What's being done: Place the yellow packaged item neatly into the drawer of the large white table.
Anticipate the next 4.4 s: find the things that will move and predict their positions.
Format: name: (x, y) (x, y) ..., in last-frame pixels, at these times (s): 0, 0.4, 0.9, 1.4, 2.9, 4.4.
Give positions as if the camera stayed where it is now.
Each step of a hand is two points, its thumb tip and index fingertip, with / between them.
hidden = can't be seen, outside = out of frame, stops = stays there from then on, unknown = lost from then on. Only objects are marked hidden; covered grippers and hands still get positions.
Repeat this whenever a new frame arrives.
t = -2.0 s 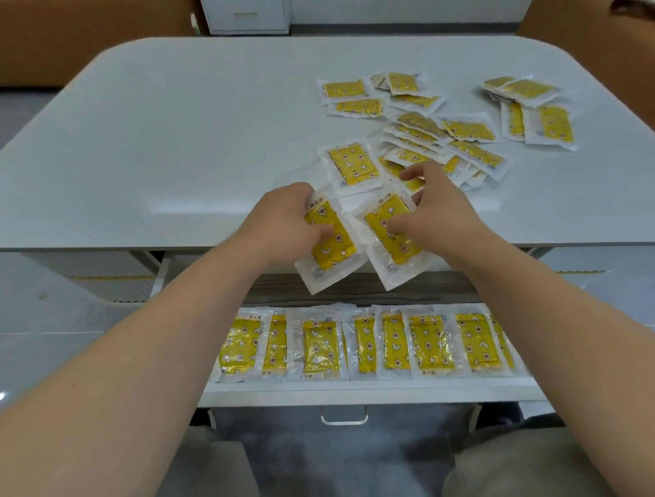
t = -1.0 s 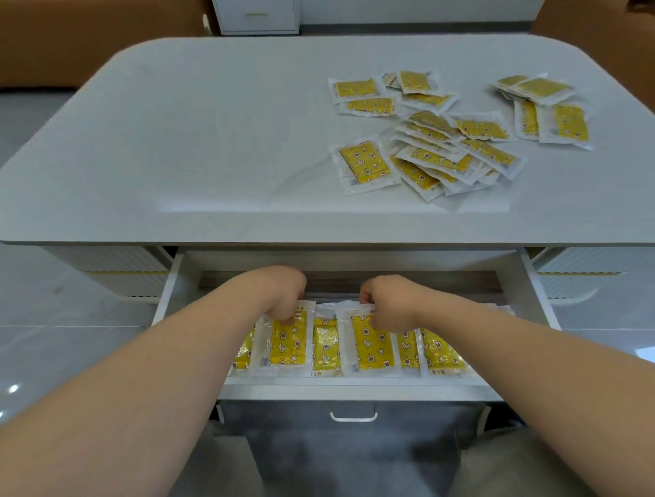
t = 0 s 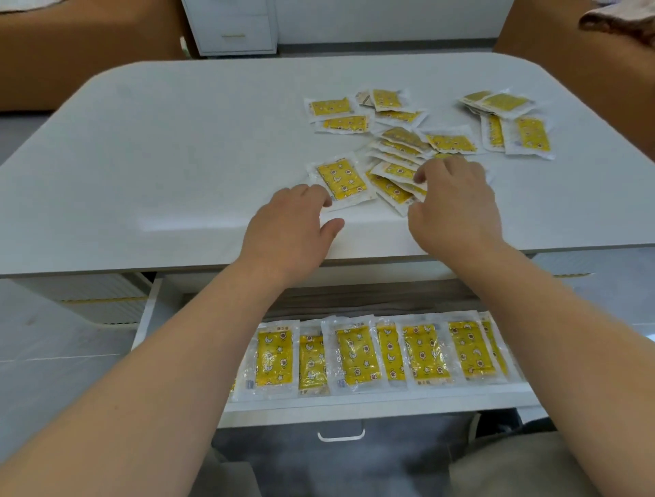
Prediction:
yellow packet: (341, 178) (347, 176) (335, 204) (339, 218) (328, 240) (413, 351)
yellow packet: (403, 174) (416, 182) (417, 205) (418, 211) (390, 239) (492, 349)
left hand: (342, 215)/(330, 200) (359, 233)/(345, 194) (348, 229)/(336, 225) (341, 230)/(334, 211) (339, 240)/(316, 214) (414, 330)/(415, 316)
right hand: (424, 198)/(420, 177) (421, 212)/(429, 198) (409, 211)/(427, 206) (406, 222)/(423, 190) (379, 243)/(374, 214) (493, 313)/(484, 315)

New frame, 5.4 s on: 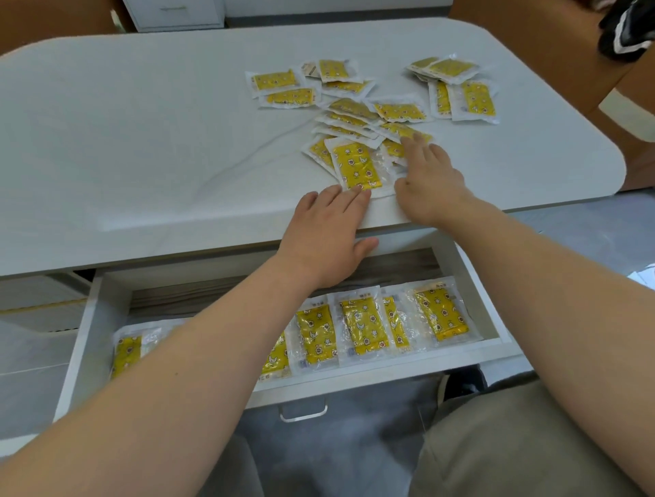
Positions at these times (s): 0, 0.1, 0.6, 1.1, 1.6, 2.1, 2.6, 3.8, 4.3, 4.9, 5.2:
yellow packet: (357, 166) (343, 171) (311, 195) (312, 218) (310, 240) (219, 331) (167, 349) hidden hidden hidden hidden
yellow packet: (406, 133) (408, 135) (398, 186) (382, 210) (377, 260) (317, 314) (280, 344) stops
yellow packet: (394, 149) (394, 149) (394, 149) (394, 149) (394, 149) (394, 149) (394, 149) (382, 156) (326, 180) (349, 199) (348, 191)
yellow packet: hidden (364, 159) (364, 159) (364, 159) (364, 159) (364, 159) (364, 159) (364, 159) (364, 159) (346, 169) (359, 172)
left hand: (375, 236)/(365, 186) (375, 233)/(360, 185) (335, 216)/(318, 219) (317, 221)/(306, 182) (310, 238)/(305, 227) (230, 318)/(241, 289) (173, 339)/(181, 320) (273, 242)/(270, 235) (283, 216)/(280, 184) (313, 218)/(321, 176) (319, 218)/(321, 182)
right hand: (403, 181)/(408, 141) (398, 177)/(407, 143) (403, 178)/(411, 167) (379, 193)/(404, 171) (368, 240)/(359, 222) (318, 283)/(292, 277) (285, 314)/(257, 304) (361, 165)/(384, 145) (325, 214)/(333, 198) (358, 206)/(374, 201) (347, 192)/(378, 195)

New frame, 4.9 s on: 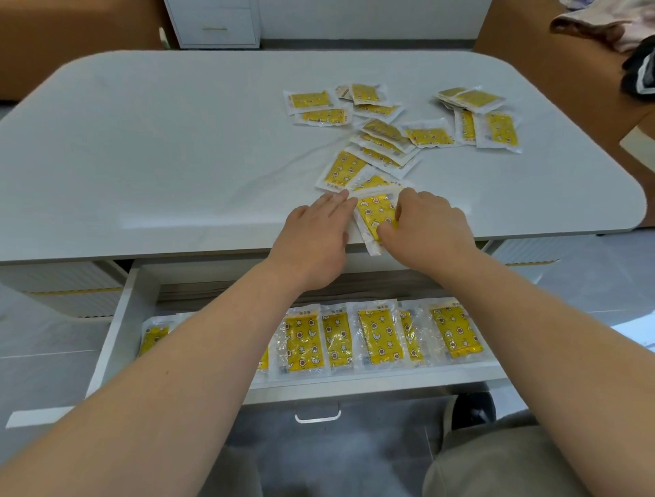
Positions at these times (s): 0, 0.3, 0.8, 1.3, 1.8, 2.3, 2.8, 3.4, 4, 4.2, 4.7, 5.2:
yellow packet: (377, 213) (376, 205) (339, 205) (318, 222) (303, 235) (290, 234) (261, 246) (145, 355) (150, 355) (150, 355) (151, 362) (136, 368)
yellow packet: (375, 185) (386, 189) (386, 213) (379, 214) (358, 206) (344, 202) (318, 211) (221, 331) (219, 338) (221, 340) (225, 342) (228, 347)
left hand: (342, 228)/(352, 190) (347, 229)/(351, 195) (338, 226)/(324, 223) (321, 223)/(309, 222) (319, 231)/(286, 196) (303, 229)/(277, 183) (271, 244)/(267, 231) (159, 338)/(174, 319) (152, 334)/(173, 314) (158, 342)/(176, 316) (181, 358)/(183, 313) (197, 344)/(213, 317)
right hand: (385, 220)/(400, 216) (376, 206)/(403, 212) (371, 214)/(414, 181) (384, 198)/(396, 174) (368, 198)/(383, 166) (345, 197)/(373, 166) (322, 211)/(323, 194) (237, 323)/(231, 308) (241, 322)/(234, 299) (241, 324)/(238, 302) (247, 325)/(243, 301) (244, 340)/(231, 318)

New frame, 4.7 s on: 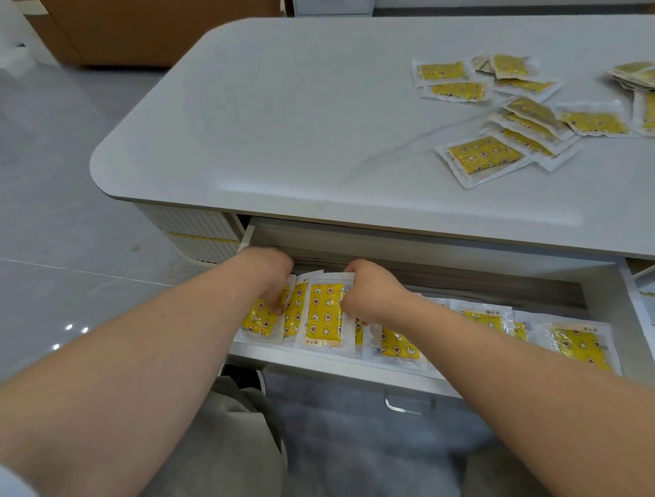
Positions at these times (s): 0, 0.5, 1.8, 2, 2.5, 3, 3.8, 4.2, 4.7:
yellow packet: (324, 312) (328, 317) (337, 315) stops
yellow packet: (484, 155) (484, 155) (469, 162) (449, 169) (421, 196) (408, 213) (280, 284) (282, 306) (280, 306)
yellow packet: (525, 141) (525, 141) (530, 165) (506, 160) (485, 197) (473, 205) (391, 245) (345, 305) (356, 316)
yellow packet: (528, 126) (528, 126) (534, 143) (541, 146) (530, 150) stops
left hand: (281, 316)/(285, 275) (298, 306)/(312, 284) (474, 207)/(452, 183) (454, 213)/(431, 193) (406, 208)/(406, 203) (422, 217)/(412, 171) (287, 272)/(288, 269) (289, 296)/(292, 287) (302, 288)/(289, 263)
right hand: (346, 300)/(343, 275) (342, 313)/(331, 290) (511, 183)/(518, 181) (502, 193)/(499, 186) (484, 196)/(498, 184) (452, 225)/(478, 164) (387, 239)/(393, 200) (361, 300)/(345, 265) (377, 313)/(356, 285)

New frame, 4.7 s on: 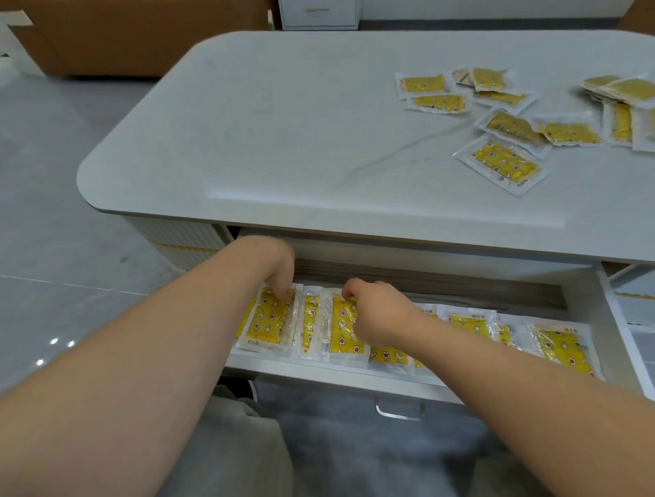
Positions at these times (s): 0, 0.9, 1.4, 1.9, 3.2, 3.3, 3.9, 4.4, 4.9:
yellow packet: (270, 316) (309, 314) stops
yellow packet: (515, 128) (515, 128) (531, 131) (451, 145) (408, 210) (407, 211) (379, 298) (376, 325) (374, 330)
yellow packet: (505, 163) (505, 163) (529, 173) (534, 177) (479, 214) (480, 213) (450, 255) (466, 330) (439, 341)
left hand: (292, 297)/(279, 272) (415, 170)/(406, 178) (531, 128)/(533, 121) (452, 166)/(439, 152) (419, 212)/(387, 163) (422, 213)/(390, 167) (391, 282)/(398, 257) (386, 313)/(389, 300) (378, 320)/(382, 295)
right hand: (366, 320)/(345, 293) (518, 181)/(498, 184) (530, 187)/(524, 190) (529, 186)/(532, 197) (461, 220)/(495, 193) (462, 222)/(490, 194) (455, 249)/(458, 230) (480, 296)/(463, 300) (458, 314)/(436, 314)

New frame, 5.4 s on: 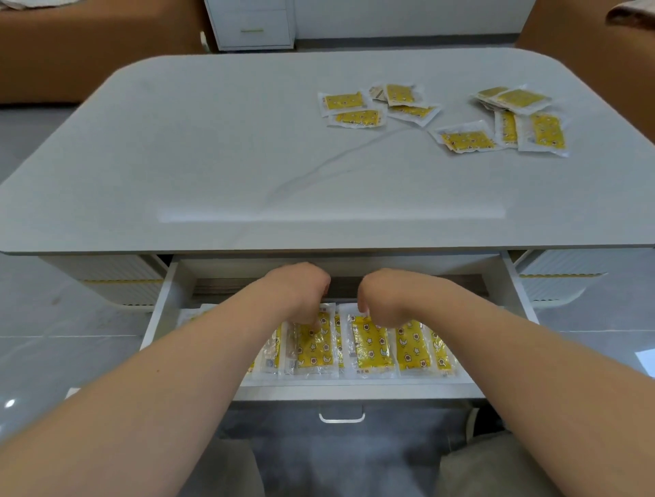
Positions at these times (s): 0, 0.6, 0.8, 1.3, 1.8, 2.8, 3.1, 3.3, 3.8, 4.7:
yellow packet: (357, 118) (357, 118) (362, 116) (359, 144) (336, 237) (345, 265) (367, 299) (393, 310) (404, 334) (413, 336)
yellow packet: (468, 140) (466, 136) (464, 139) (442, 152) (399, 223) (408, 247) (436, 279) (472, 309) (461, 342) (475, 337)
left hand: (319, 323)/(322, 294) (366, 151)/(354, 136) (375, 141)/(359, 122) (379, 162)/(355, 146) (343, 230)/(328, 232) (355, 244)/(352, 233) (374, 281)/(372, 268) (398, 292)/(394, 281) (408, 316)/(411, 299) (431, 256)/(424, 255)
right hand: (384, 309)/(369, 312) (449, 151)/(459, 141) (440, 145)/(461, 129) (442, 152)/(442, 161) (404, 223)/(394, 219) (416, 237)/(410, 224) (444, 255)/(423, 249) (476, 277)/(447, 272) (460, 324)/(452, 313) (460, 266)/(456, 280)

